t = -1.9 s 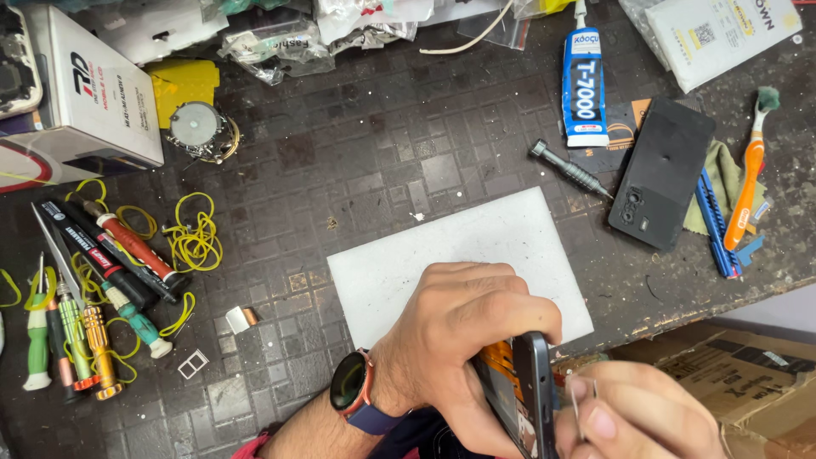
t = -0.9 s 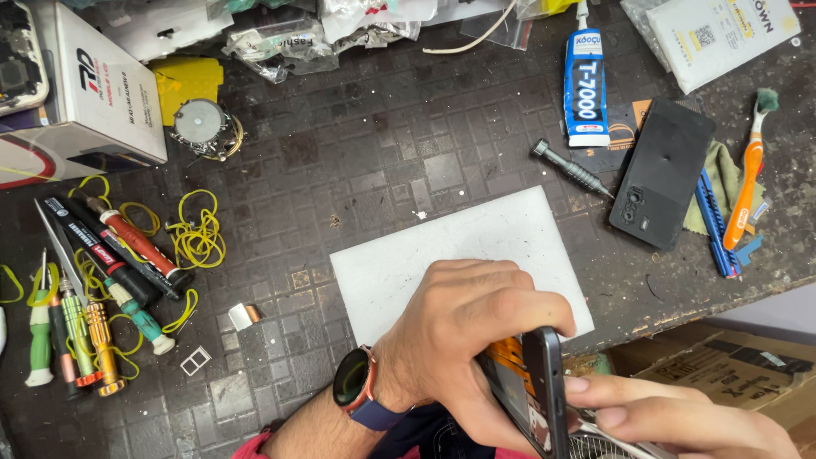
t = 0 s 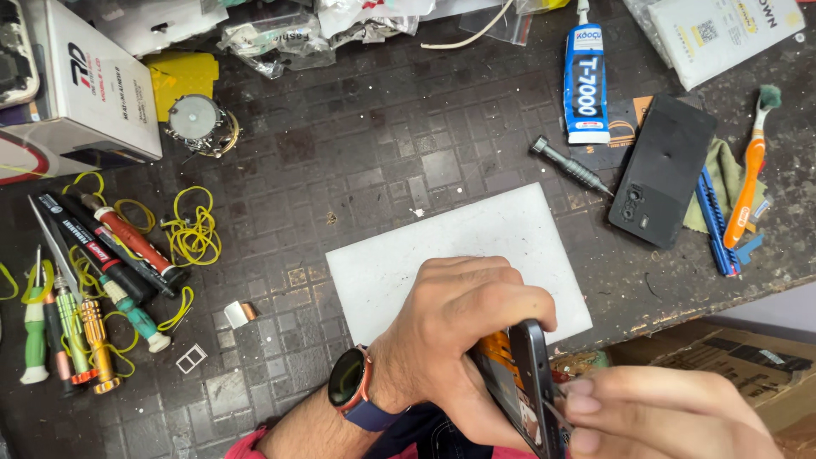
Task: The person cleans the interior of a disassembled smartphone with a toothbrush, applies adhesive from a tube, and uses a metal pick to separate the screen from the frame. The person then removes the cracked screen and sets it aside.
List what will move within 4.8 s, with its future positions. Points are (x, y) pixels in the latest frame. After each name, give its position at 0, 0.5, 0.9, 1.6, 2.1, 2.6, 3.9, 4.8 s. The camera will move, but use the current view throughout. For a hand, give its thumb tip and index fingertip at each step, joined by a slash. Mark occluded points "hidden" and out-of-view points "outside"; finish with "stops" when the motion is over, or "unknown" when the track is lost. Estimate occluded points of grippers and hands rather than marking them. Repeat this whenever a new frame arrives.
metal tweezers: (565, 421) (562, 431) (561, 424) (715, 351) (621, 450) (612, 430) (565, 422) (636, 445)
left hand: (561, 423)/(535, 320) (556, 431)/(534, 329) (548, 432)/(532, 332) (561, 411)/(537, 314) (565, 423)/(540, 321) (568, 420)/(553, 327) stops
right hand: (571, 443)/(587, 407) (564, 437)/(585, 410) (547, 420)/(570, 403) (668, 341)/(670, 330) (649, 437)/(631, 422) (639, 458)/(630, 423) (558, 422)/(593, 411) (687, 450)/(671, 427)

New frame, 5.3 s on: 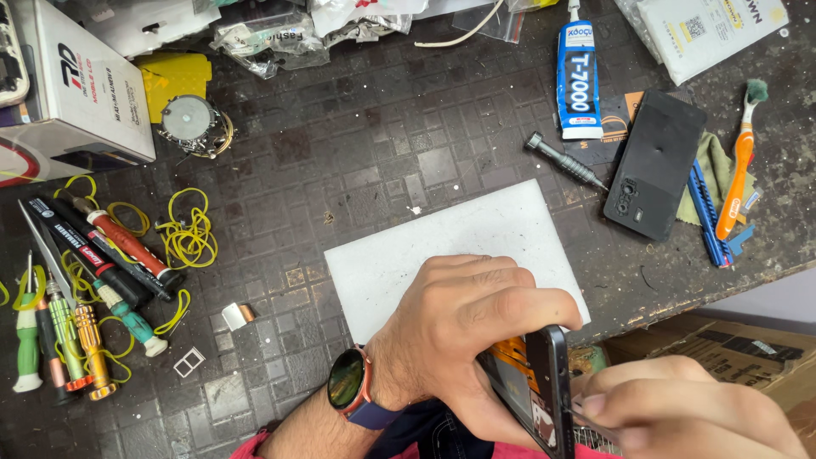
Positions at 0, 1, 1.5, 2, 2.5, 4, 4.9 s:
black smartphone with cracked screen: (534, 389) (527, 381) (529, 387) (544, 401) (549, 405) (533, 388) (531, 393)
metal tweezers: (607, 433) (576, 421) (572, 429) (609, 445) hidden (579, 423) (593, 432)
left hand: (571, 428)/(555, 325) (567, 417)/(546, 318) (568, 420)/(551, 322) (566, 437)/(564, 337) (555, 440)/(564, 344) (560, 438)/(556, 326) (562, 428)/(551, 332)
right hand: (626, 455)/(641, 433) (576, 436)/(594, 394) (574, 428)/(594, 411) (634, 450)/(661, 436) (588, 450)/(604, 417) (618, 435)/(621, 408) (617, 439)/(629, 428)

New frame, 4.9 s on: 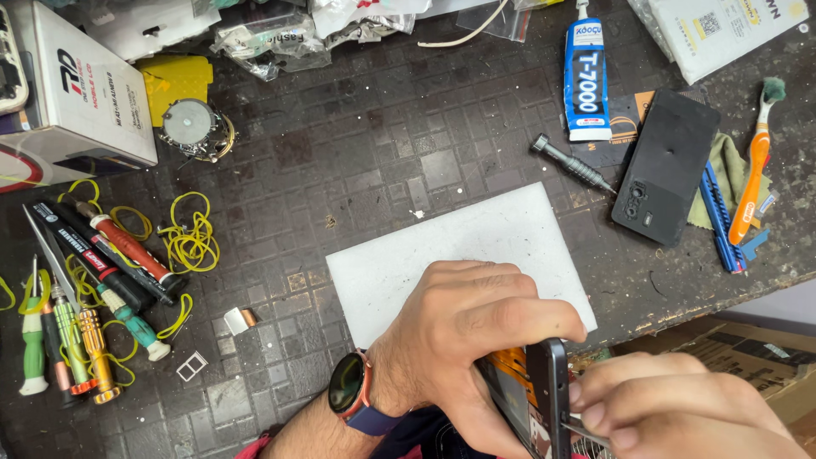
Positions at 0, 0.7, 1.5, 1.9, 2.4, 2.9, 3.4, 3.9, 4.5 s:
black smartphone with cracked screen: (533, 398) (529, 384) (525, 390) (522, 386) (523, 390) (526, 392) (529, 396) (532, 396) (541, 380)
metal tweezers: (597, 437) hidden hidden (718, 354) (716, 421) (687, 456) (651, 448) (603, 430) (687, 446)
left hand: (565, 433)/(554, 337) (571, 435)/(548, 314) (569, 425)/(547, 320) (567, 425)/(542, 319) (568, 426)/(549, 323) (569, 436)/(552, 324) (566, 443)/(573, 317) (572, 438)/(576, 315) (563, 424)/(578, 306)
right hand: (620, 444)/(632, 433) (561, 422)/(587, 392) (612, 390)/(636, 376) (668, 319)/(645, 305) (704, 392)/(714, 352) (656, 450)/(673, 417) outside/(634, 419) (617, 447)/(623, 414) (599, 422)/(611, 396)

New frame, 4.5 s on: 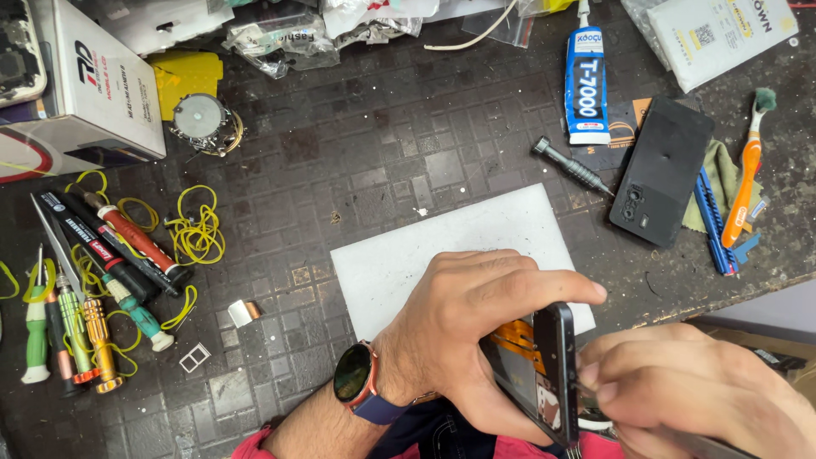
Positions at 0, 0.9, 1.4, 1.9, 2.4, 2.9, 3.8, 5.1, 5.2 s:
black smartphone with cracked screen: (541, 372) (554, 399) (555, 399) (547, 397) (553, 392) (555, 396) (554, 389) stops
metal tweezers: (682, 437) (681, 443) (706, 433) (733, 411) (758, 391) (673, 428) (615, 428) (623, 428) (623, 428)
left hand: (562, 415)/(578, 300) (559, 434)/(591, 334) (561, 442)/(592, 329) (567, 439)/(588, 327) (569, 433)/(592, 328) (573, 437)/(590, 329) (578, 430)/(590, 324) (575, 425)/(590, 324) (577, 423)/(589, 323)
right hand: (597, 416)/(609, 389) (682, 421)/(639, 395) (625, 416)/(644, 395) (600, 422)/(629, 400) (737, 447)/(714, 397) (656, 422)/(710, 385) (630, 424)/(613, 383) (635, 402)/(630, 392) (638, 398)/(631, 389)

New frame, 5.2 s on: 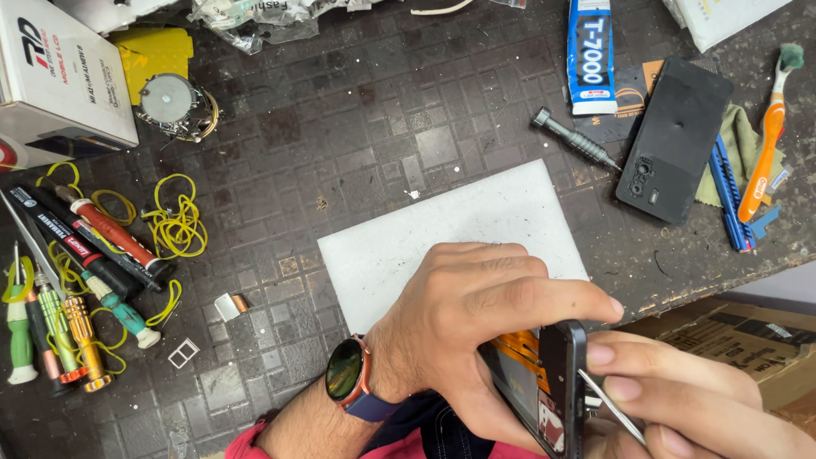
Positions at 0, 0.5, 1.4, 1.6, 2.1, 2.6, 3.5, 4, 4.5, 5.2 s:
metal tweezers: (625, 421) (623, 411) (676, 427) (728, 413) (708, 286) hidden hidden hidden hidden hidden
left hand: (574, 423)/(588, 316) (581, 425)/(591, 308) (567, 422)/(581, 304) (566, 424)/(574, 301) (568, 422)/(577, 294) (573, 428)/(582, 298) (568, 424)/(595, 299) (569, 418)/(599, 295) (571, 416)/(593, 288) (571, 418)/(592, 293)
right hand: (642, 389)/(635, 379) (632, 409)/(642, 387) (714, 411)/(677, 383) (745, 420)/(738, 368) (642, 281)/(632, 274) (614, 455)/(625, 438) outside/(596, 440) (599, 451)/(610, 429) (627, 444)/(639, 441) (615, 457)/(620, 423)

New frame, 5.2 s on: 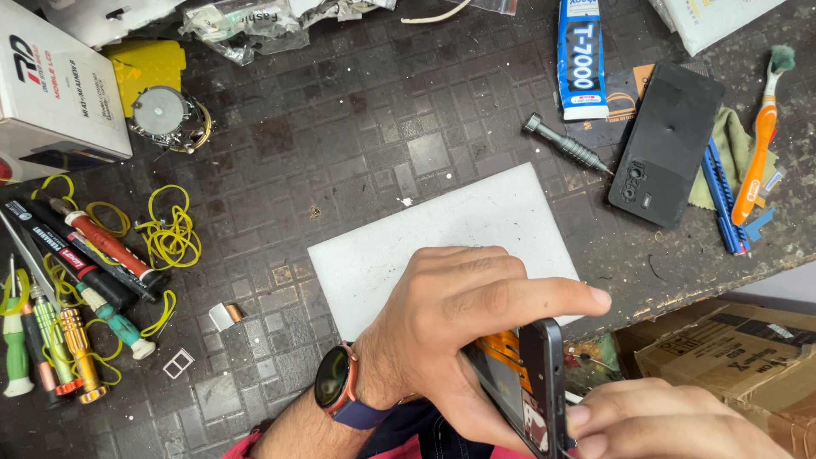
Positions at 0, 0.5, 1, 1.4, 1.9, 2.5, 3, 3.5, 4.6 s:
black smartphone with cracked screen: (528, 386) (528, 386) (528, 383) (529, 383) (531, 389) (512, 378) (433, 278) (445, 299) (443, 243)
metal tweezers: hidden hidden hidden hidden hidden hidden (677, 218) (653, 232) (675, 332)
left hand: (557, 424)/(576, 300) (561, 431)/(577, 303) (558, 433)/(570, 299) (558, 425)/(573, 299) (561, 423)/(577, 305) (557, 411)/(558, 292) (468, 336)/(460, 183) (383, 238)/(484, 164) (397, 167)/(482, 178)
right hand: outside/(610, 428) (593, 425)/(569, 410) (621, 458)/(619, 431) outside/(603, 424) (584, 447)/(609, 436) outside/(733, 448) (604, 246)/(589, 243) (595, 260)/(563, 263) (582, 326)/(585, 306)

